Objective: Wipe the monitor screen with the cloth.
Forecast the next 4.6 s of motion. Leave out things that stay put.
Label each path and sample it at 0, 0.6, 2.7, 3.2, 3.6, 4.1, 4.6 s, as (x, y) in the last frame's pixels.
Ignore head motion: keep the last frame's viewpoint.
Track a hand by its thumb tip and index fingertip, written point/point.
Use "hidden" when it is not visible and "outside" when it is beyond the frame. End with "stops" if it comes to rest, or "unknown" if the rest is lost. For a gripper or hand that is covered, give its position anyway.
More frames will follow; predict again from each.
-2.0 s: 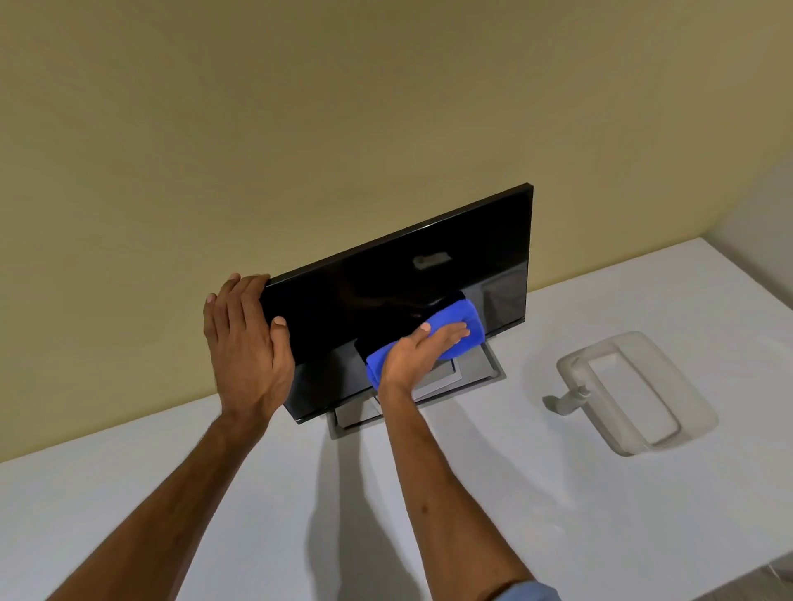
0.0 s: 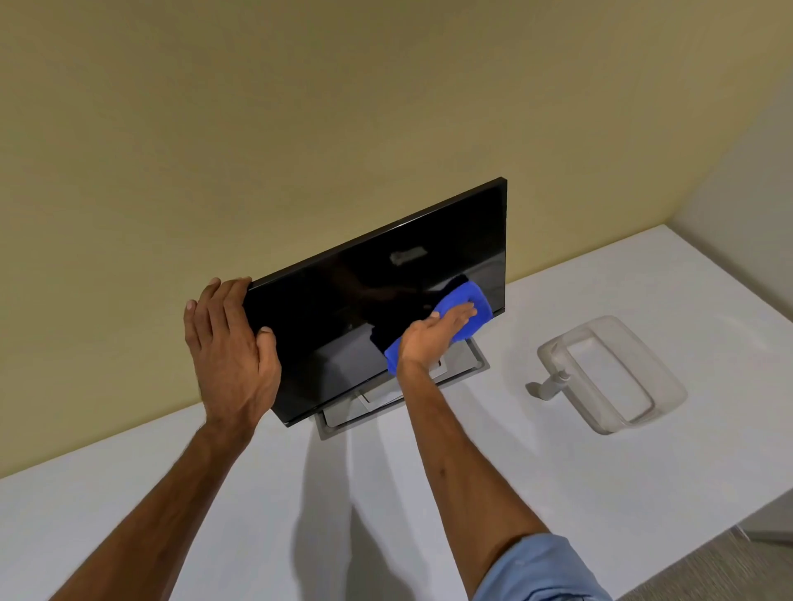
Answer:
blue cleaning cloth: (446, 322) (462, 275) (475, 315) (491, 222) (490, 203) (493, 238) (493, 300)
right hand: (438, 306)/(469, 290) (443, 283)/(473, 259) (473, 302)/(495, 287) (473, 237)/(502, 210) (477, 233)/(503, 193) (478, 264)/(503, 231) (497, 295)/(478, 310)

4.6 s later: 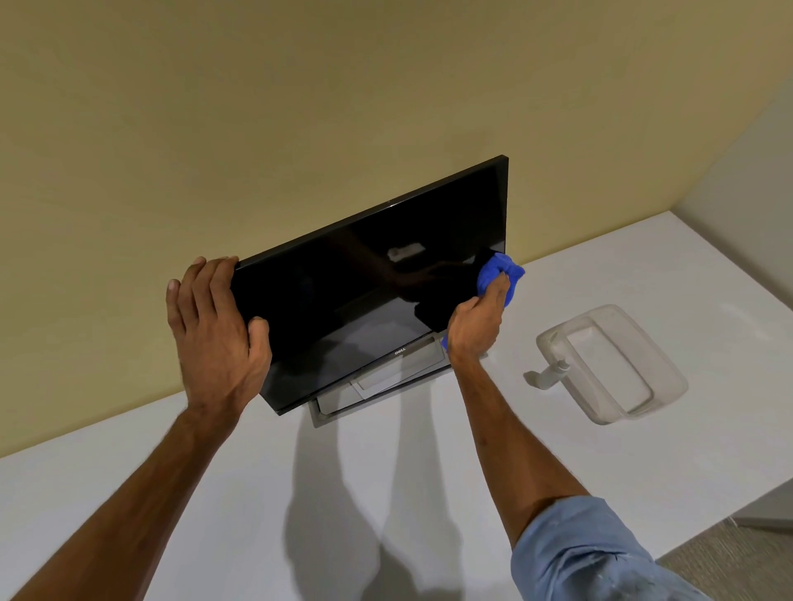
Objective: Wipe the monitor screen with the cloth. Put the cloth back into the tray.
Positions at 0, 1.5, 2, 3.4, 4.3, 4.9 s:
blue cleaning cloth: (493, 288) (338, 389) (256, 439) (671, 348) (644, 338) (630, 344)
left hand: (244, 322)/(222, 264) (225, 301)/(219, 260) (226, 298)/(216, 259) (576, 315)/(586, 261) (584, 368)/(582, 343) (597, 359)/(584, 330)
right hand: (498, 282)/(478, 297) (357, 366)/(343, 390) (247, 441)/(257, 426) (642, 341)/(620, 316) (604, 347)/(597, 331) (615, 391)/(611, 405)

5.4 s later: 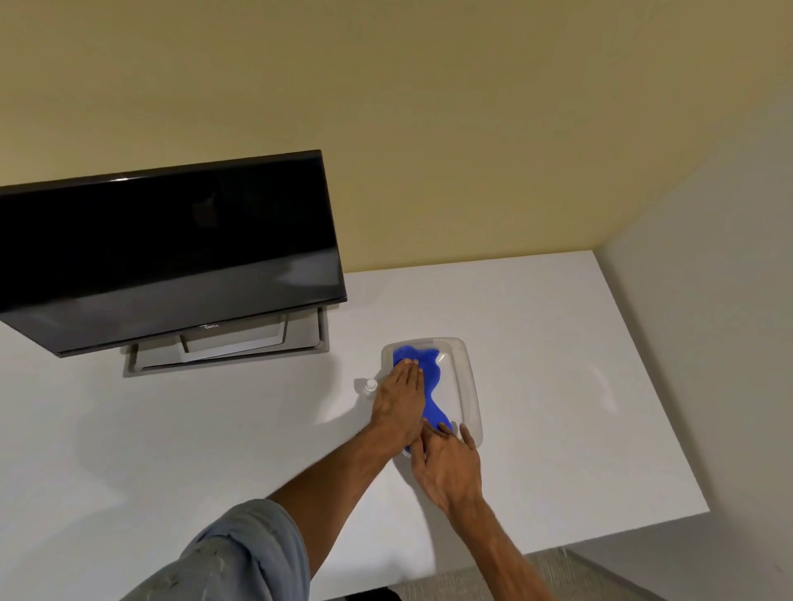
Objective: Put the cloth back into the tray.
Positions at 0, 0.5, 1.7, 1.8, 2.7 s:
blue cleaning cloth: (426, 392) (412, 402) stops
small clear spray bottle: (369, 388) (369, 388) (462, 384) (458, 387) (459, 391)
left hand: (413, 401)/(417, 359) (376, 455)/(378, 442) unknown
right hand: (416, 435)/(411, 438) (420, 400)/(413, 381) (457, 385)/(465, 378) (455, 386)/(462, 382) (472, 383)/(472, 374)

